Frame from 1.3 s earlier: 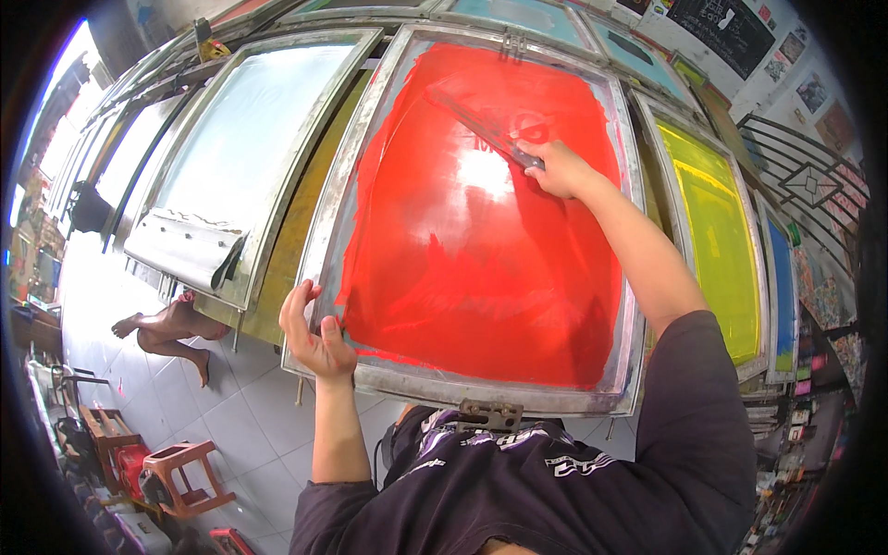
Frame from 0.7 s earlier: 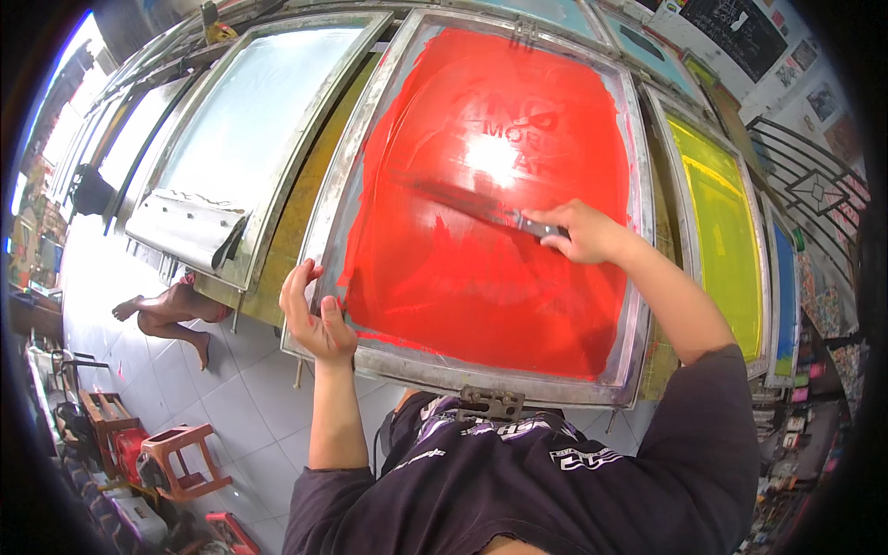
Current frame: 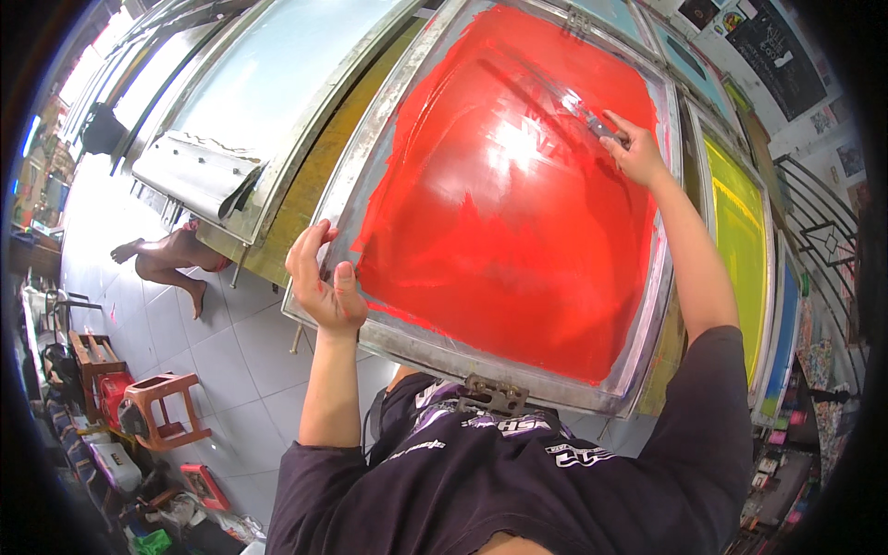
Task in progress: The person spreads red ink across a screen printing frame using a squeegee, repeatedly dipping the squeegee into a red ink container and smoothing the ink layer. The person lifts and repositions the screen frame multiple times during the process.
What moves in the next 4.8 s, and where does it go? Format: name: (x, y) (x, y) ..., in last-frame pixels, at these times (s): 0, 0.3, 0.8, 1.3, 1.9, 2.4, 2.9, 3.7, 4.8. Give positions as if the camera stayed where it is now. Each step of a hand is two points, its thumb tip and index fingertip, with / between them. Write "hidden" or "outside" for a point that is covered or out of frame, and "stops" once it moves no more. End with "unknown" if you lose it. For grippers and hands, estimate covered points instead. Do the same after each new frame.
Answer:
long metal ink spatula with black handle: (566, 100) (554, 68) (515, 89) (502, 152) (488, 266) (649, 265) (662, 327) (675, 208) (617, 163)
screen printing frame with red ink: (505, 200) (507, 187) (505, 192) (496, 215) (499, 243) (520, 241) (531, 231) (540, 204) (542, 192)
left hand: (345, 258)/(323, 222) (348, 260)/(322, 226) (346, 258)/(318, 226) (340, 253)/(319, 222) (330, 250)/(317, 219) (307, 259)/(306, 220) (295, 254)/(297, 217) (297, 259)/(294, 222) (301, 263)/(297, 223)
right hand: (603, 138)/(599, 114) (588, 103)/(586, 88) (569, 123)/(559, 101) (571, 182)/(556, 162) (575, 262)/(552, 247) (707, 320)/(701, 290) (709, 377)/(707, 352) (678, 279)/(685, 255) (628, 204)/(632, 188)

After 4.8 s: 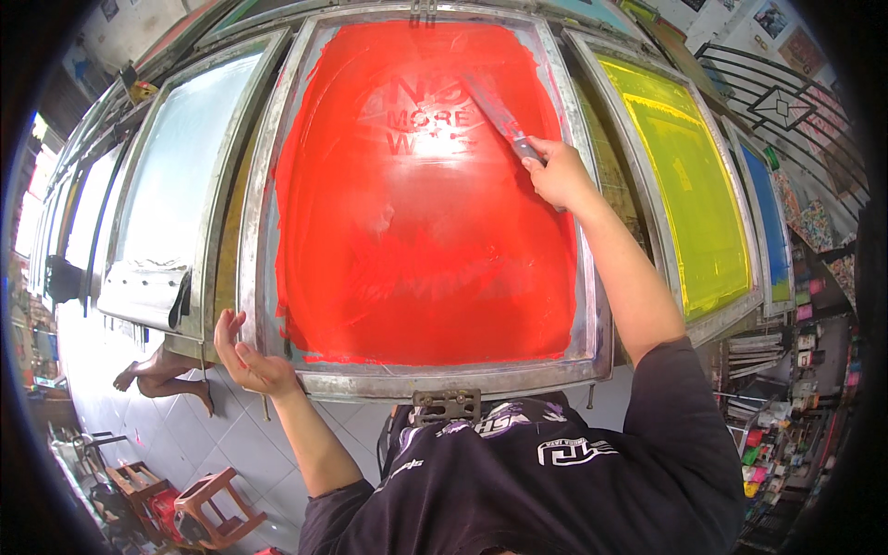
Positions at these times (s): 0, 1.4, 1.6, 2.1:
long metal ink spatula with black handle: (505, 125) (469, 124) (473, 108) (538, 70)
right hand: (531, 161)/(533, 142) (480, 151)/(484, 138) (482, 126)/(481, 119) (540, 98)/(543, 95)

